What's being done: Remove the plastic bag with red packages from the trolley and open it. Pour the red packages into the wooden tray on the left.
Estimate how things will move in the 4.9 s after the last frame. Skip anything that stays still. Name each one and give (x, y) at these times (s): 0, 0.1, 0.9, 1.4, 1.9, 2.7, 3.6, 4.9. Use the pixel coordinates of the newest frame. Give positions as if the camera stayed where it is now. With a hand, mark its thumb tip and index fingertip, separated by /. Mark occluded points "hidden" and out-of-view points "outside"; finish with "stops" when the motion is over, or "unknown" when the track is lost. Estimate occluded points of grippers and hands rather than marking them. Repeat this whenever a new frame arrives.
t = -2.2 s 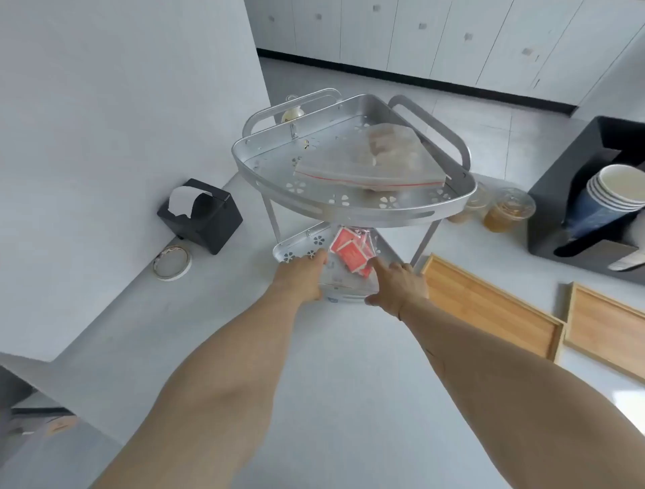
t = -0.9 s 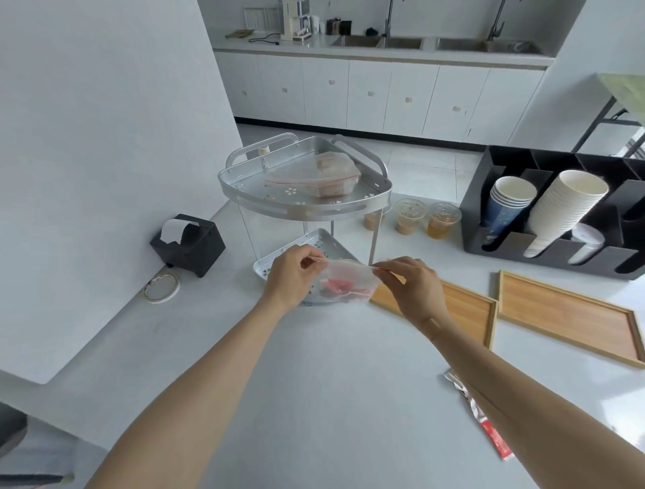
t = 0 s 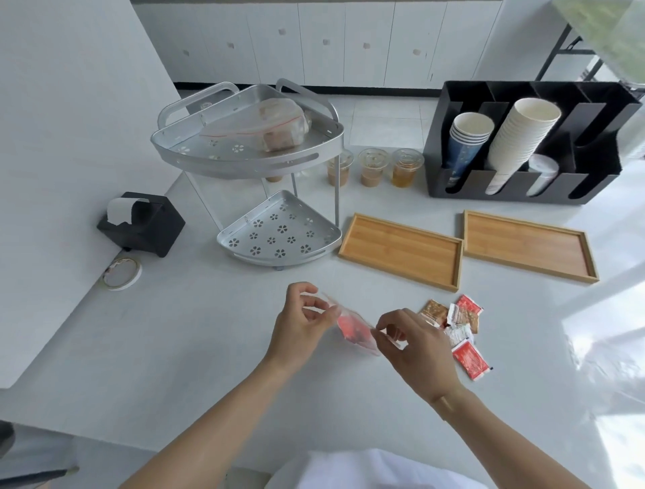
clear zip bag: (351, 325) (351, 324) (349, 334) (357, 340) (362, 339) (368, 320) (382, 282) (407, 214)
bunch of red packets: (353, 329) (353, 328) (356, 340) (358, 348) (358, 341) (359, 328) (369, 316) (372, 241)
left hand: (337, 307)/(319, 293) (335, 304)/(323, 307) (354, 326)/(350, 338) (353, 330)/(351, 341) (351, 321)/(345, 331) (339, 305)/(330, 318) (342, 302)/(353, 304) (383, 178)/(384, 185)
right hand: (379, 332)/(383, 331) (379, 331)/(380, 333) (347, 340)/(352, 331) (361, 334)/(361, 344) (363, 325)/(377, 335) (407, 301)/(416, 302) (384, 263)/(380, 263) (415, 251)/(415, 255)

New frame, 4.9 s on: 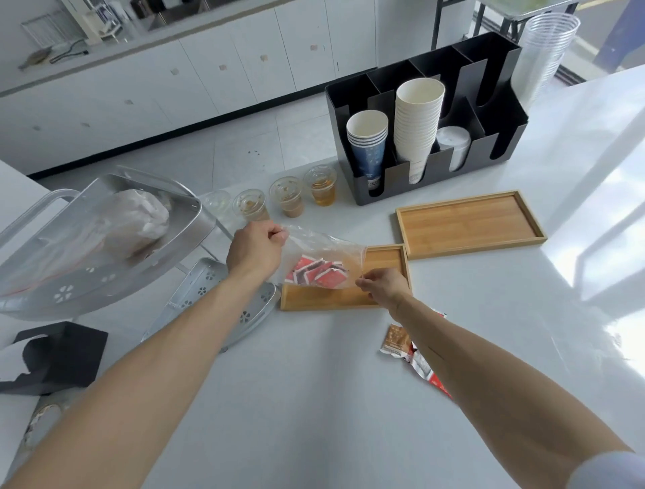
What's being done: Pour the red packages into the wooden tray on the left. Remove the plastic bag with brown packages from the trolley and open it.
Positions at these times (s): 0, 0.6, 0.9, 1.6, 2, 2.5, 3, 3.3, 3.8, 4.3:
clear zip bag: (321, 259) (322, 246) (323, 244) (316, 239) (274, 371) outside outside outside outside outside
bunch of red packets: (317, 272) (326, 268) (334, 272) (340, 284) stops
left hand: (283, 228)/(287, 233) (297, 197)/(300, 207) (301, 190)/(301, 200) (288, 180)/(292, 186) (216, 314)/(230, 322) outside outside outside (120, 484)/(116, 471) outside
right hand: (355, 280)/(357, 284) (343, 279)/(348, 285) (343, 278)/(345, 284) (343, 269)/(339, 273) (330, 335)/(330, 320) (269, 458)/(273, 459) (263, 481)/outside (260, 479)/(272, 486) (253, 383)/(260, 374) (122, 232)/(124, 198)

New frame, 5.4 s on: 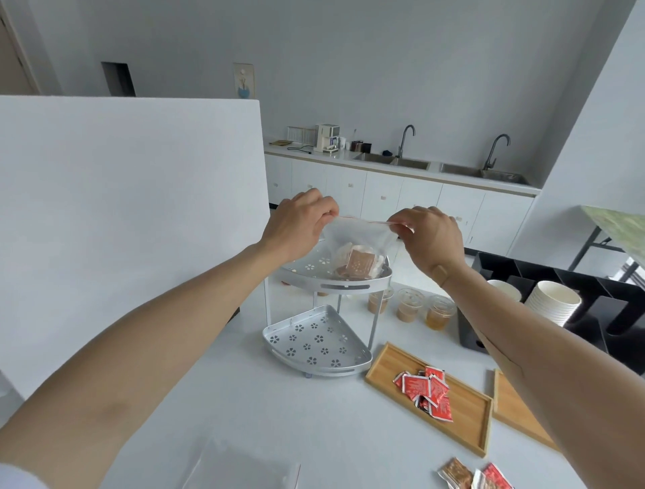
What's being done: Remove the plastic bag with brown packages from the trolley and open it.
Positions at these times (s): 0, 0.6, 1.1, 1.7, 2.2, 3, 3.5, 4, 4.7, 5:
clear zip bag: (358, 247) (406, 327) outside outside outside outside outside outside (418, 488) (437, 483)
bunch of brown packets: (359, 262) (403, 335) outside outside outside outside outside outside outside outside
left hand: (327, 211)/(331, 215) (375, 301)/(379, 304) (376, 459)/(381, 463) (388, 472)/(379, 480) outside outside (394, 487)/outside (377, 462)/(367, 470) (417, 454)/(413, 472) (438, 449)/(438, 469)
right hand: (400, 222)/(392, 222) (454, 330)/(444, 323) outside outside outside outside outside outside (459, 468)/(460, 462) (437, 458)/(436, 446)

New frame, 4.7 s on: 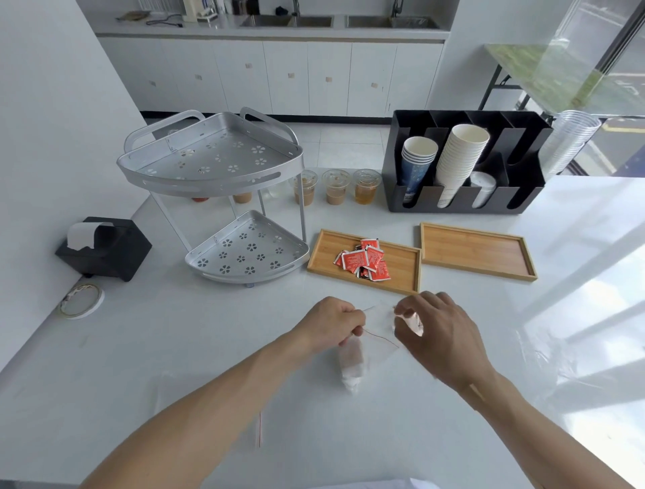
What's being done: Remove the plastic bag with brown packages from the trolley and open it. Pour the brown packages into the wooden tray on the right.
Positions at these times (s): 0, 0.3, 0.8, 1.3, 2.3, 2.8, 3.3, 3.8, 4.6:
clear zip bag: (367, 345) (382, 335) (461, 322) (532, 310) (466, 245) (457, 234) (468, 215) (477, 208) (487, 198)
bunch of brown packets: (353, 361) (371, 352) (427, 336) (479, 338) (405, 255) (401, 254) (413, 225) (434, 223) (457, 235)
left hand: (360, 320)/(359, 336) (378, 309)/(380, 326) (406, 354)/(407, 322) (484, 330)/(484, 328) (431, 221)/(433, 224) (425, 221)/(426, 223) (455, 180)/(459, 185) (481, 164)/(483, 171) (493, 153)/(495, 163)
right hand: (397, 319)/(398, 313) (378, 318)/(376, 308) (472, 301)/(467, 302) (565, 287)/(562, 287) (498, 241)/(501, 261) (491, 229)/(488, 231) (499, 230)/(498, 232) (498, 234)/(497, 239) (503, 226)/(508, 228)

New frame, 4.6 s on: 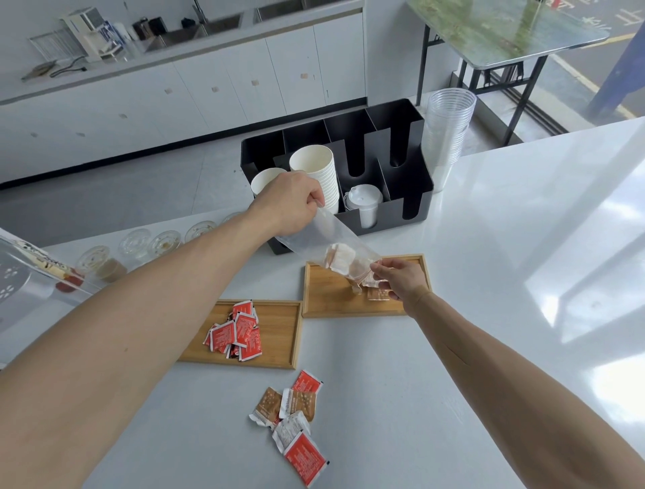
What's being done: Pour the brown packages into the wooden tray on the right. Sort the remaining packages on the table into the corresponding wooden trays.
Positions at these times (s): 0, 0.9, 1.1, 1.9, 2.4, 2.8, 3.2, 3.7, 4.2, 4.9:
clear zip bag: (331, 245) (331, 244) (334, 261) (306, 313) (181, 401) (73, 479) (43, 488) outside (53, 478) (53, 478)
bunch of brown packets: (351, 266) (345, 286) (353, 287) (360, 281) stops
left hand: (306, 198)/(318, 205) (314, 200)/(327, 207) (317, 209)/(329, 215) (241, 280)/(249, 279) (128, 384)/(135, 383) (23, 463)/(30, 459) outside outside/(16, 488) (21, 481)/(22, 468) (223, 455)/(227, 430)
right hand: (371, 265)/(374, 268) (366, 272)/(368, 275) (363, 281)/(365, 284) (363, 279)/(361, 287) (225, 363)/(235, 332) (125, 438)/(132, 410) (108, 441)/(105, 422) (114, 434)/(118, 413) (140, 437)/(154, 422) (312, 452)/(328, 439)

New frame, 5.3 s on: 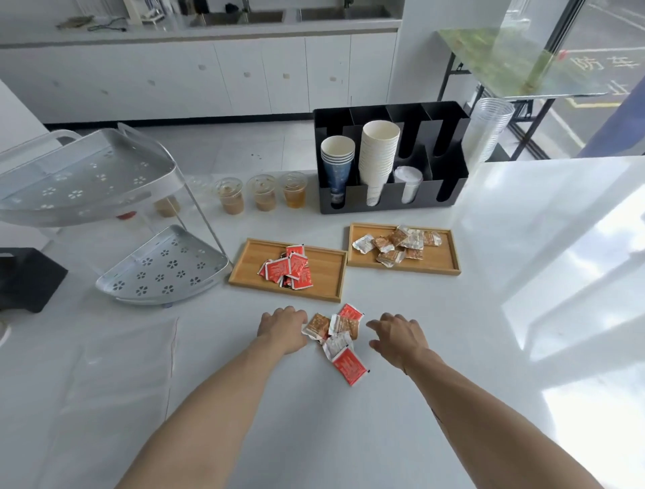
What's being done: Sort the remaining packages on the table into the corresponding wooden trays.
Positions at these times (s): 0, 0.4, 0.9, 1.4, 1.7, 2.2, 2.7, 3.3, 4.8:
brown packet: (317, 327) (321, 323) (322, 324) (319, 311) (334, 326) (341, 344) (336, 344) (281, 293) (375, 240)
brown packet: (345, 327) (342, 325) (344, 327) (368, 318) (387, 340) (394, 361) (386, 359) (336, 299) (406, 249)
left hand: (308, 334)/(305, 318) (322, 323)/(312, 312) (323, 329)/(316, 318) (322, 315)/(321, 309) (333, 338)/(340, 318) (335, 351)/(342, 333) (335, 348)/(333, 338) (283, 303)/(287, 293) (371, 241)/(371, 228)
right hand: (369, 335)/(368, 320) (357, 325)/(350, 314) (351, 316)/(346, 311) (379, 315)/(375, 307) (392, 337)/(390, 338) (404, 355)/(393, 351) (395, 351)/(383, 346) (344, 299)/(334, 295) (411, 251)/(411, 238)

